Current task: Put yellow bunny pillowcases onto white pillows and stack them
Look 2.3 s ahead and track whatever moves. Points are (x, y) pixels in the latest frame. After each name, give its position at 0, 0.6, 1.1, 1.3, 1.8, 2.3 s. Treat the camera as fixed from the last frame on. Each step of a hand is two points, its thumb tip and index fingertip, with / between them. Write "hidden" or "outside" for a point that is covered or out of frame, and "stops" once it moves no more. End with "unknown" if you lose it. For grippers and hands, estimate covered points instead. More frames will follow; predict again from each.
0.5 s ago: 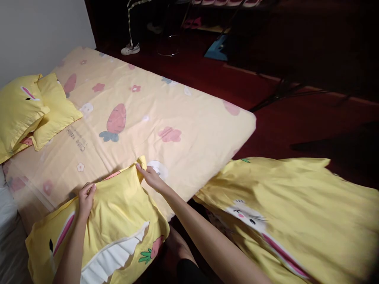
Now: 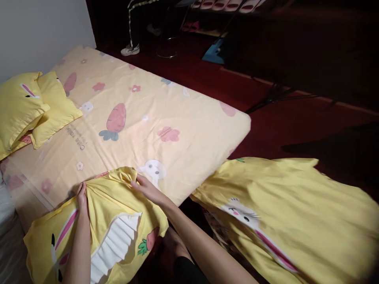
pillow in yellow bunny pillowcase: (102, 229) (97, 222) (96, 221) (97, 221) (94, 220) (93, 221)
left hand: (85, 179)/(89, 184) (109, 204)/(116, 195) (118, 225)/(123, 218) (114, 221)/(121, 209) (116, 189)/(111, 173) (119, 183)/(116, 171)
right hand: (127, 183)/(127, 183) (125, 173)/(125, 172) (130, 194)/(123, 176) (128, 191)/(118, 181) (120, 166)/(114, 160) (115, 168)/(108, 164)

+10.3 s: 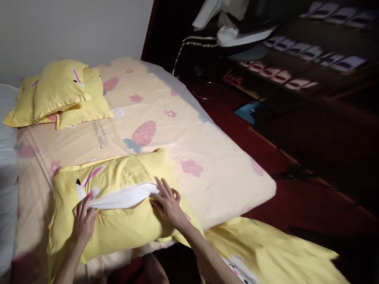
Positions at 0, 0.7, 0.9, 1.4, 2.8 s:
pillow in yellow bunny pillowcase: (118, 205) (118, 217) (118, 217) (121, 220) (122, 221)
left hand: (93, 211)/(97, 209) (85, 223)/(87, 223) (88, 233)/(90, 234) (98, 212)/(104, 205) (106, 239)/(111, 240)
right hand: (153, 197)/(150, 198) (162, 207)/(157, 206) (161, 218)/(160, 214) (155, 198)/(149, 195) (157, 230)/(157, 236)

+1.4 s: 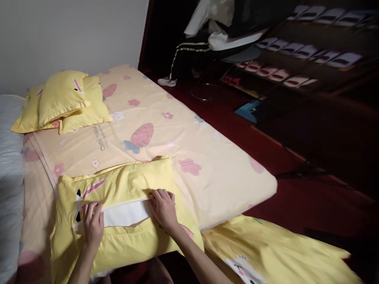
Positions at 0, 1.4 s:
left hand: (99, 210)/(105, 203) (107, 236)/(112, 237)
right hand: (153, 197)/(148, 194) (155, 226)/(156, 233)

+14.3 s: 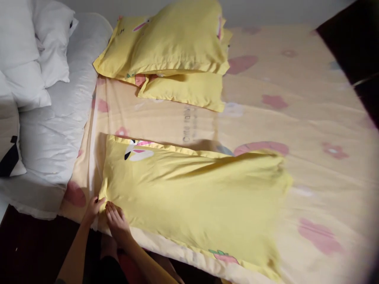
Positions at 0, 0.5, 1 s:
left hand: (103, 192)/(102, 191) (111, 184)/(110, 188) (101, 186)/(103, 186)
right hand: (108, 216)/(103, 205) (108, 217)/(106, 218) (120, 226)/(113, 219)

